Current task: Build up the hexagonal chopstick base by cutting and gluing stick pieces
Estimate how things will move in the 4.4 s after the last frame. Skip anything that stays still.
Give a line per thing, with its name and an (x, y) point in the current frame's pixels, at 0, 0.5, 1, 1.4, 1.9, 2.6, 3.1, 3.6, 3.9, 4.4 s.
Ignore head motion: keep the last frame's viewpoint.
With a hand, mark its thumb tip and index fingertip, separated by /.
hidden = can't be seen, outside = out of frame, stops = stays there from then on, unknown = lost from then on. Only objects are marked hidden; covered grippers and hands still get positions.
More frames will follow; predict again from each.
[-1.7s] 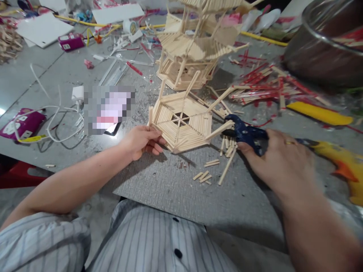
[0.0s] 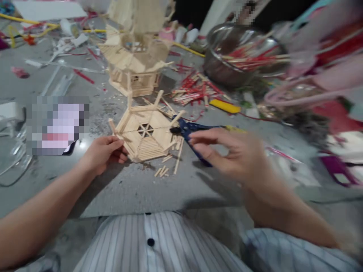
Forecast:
yellow hot glue gun: (236, 130) (247, 139) (277, 126) (178, 110) (157, 124) (156, 126) (156, 126) (158, 126) (154, 129) (161, 127)
right hand: (198, 148)/(190, 142) (245, 146)/(250, 153) (264, 107)/(244, 115) (164, 129)/(164, 128) (146, 137)/(143, 133) (143, 139)/(142, 137) (143, 140)/(141, 137) (144, 140)/(142, 137) (141, 142)/(140, 140) (148, 140)/(147, 137)

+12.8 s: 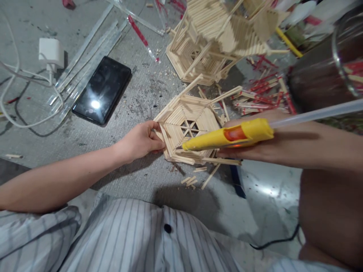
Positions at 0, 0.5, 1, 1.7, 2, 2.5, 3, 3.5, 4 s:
yellow hot glue gun: hidden (349, 184) (287, 220) (287, 232) (260, 216) (236, 207) (221, 198) stops
left hand: (164, 146)/(166, 136) (154, 135)/(147, 131) (157, 117)/(162, 108) (179, 169)/(191, 156) (189, 166)/(195, 164) (191, 161)/(191, 162) stops

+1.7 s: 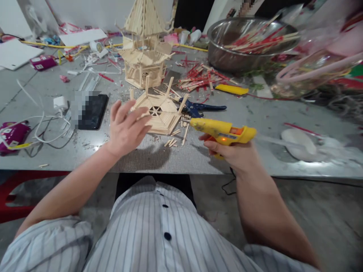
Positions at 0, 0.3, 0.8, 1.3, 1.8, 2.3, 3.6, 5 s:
yellow hot glue gun: (226, 132) (221, 140) (206, 144) (195, 144) (195, 144) (195, 144) (194, 144) (225, 138)
left hand: (147, 125)/(148, 113) (161, 130)/(166, 128) (161, 127)/(165, 130) (163, 126)/(164, 132) (162, 126)/(165, 131) (162, 127)/(165, 132) (161, 126)/(162, 128) (162, 130)/(165, 124)
right hand: (204, 141)/(205, 134) (200, 146)/(201, 143) (190, 149)/(196, 148) (186, 149)/(190, 148) (186, 147)/(191, 147) (186, 146)/(192, 148) (187, 148)/(195, 151) (200, 142)/(206, 143)

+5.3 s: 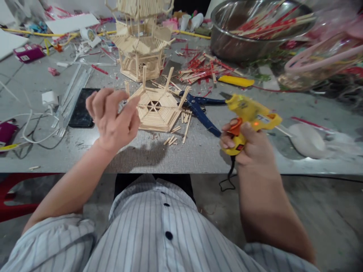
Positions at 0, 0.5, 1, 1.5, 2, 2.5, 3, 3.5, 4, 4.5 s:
yellow hot glue gun: (251, 116) (245, 116) (244, 116) (244, 117) (245, 118) (245, 118) (245, 119) (246, 119) (244, 120) (242, 121)
left hand: (132, 114)/(139, 100) (143, 138)/(148, 126) (144, 135)/(144, 122) (150, 127)/(155, 124) (156, 127)/(158, 122) (157, 126)/(159, 126) (155, 127)/(159, 123) (152, 137)/(161, 130) (149, 126)/(155, 130) (146, 124)/(152, 124)

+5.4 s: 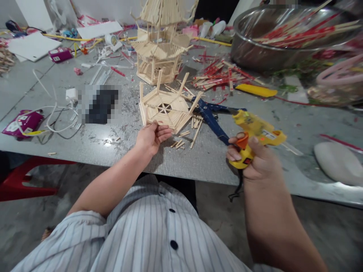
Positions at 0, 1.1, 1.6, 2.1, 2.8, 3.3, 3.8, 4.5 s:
left hand: (156, 122)/(161, 124) (147, 119)/(152, 120) (134, 126)/(134, 124) (127, 118)/(129, 117) (143, 118)/(145, 122) (145, 118)/(146, 120) (144, 117)/(146, 120) (142, 127)/(142, 128)

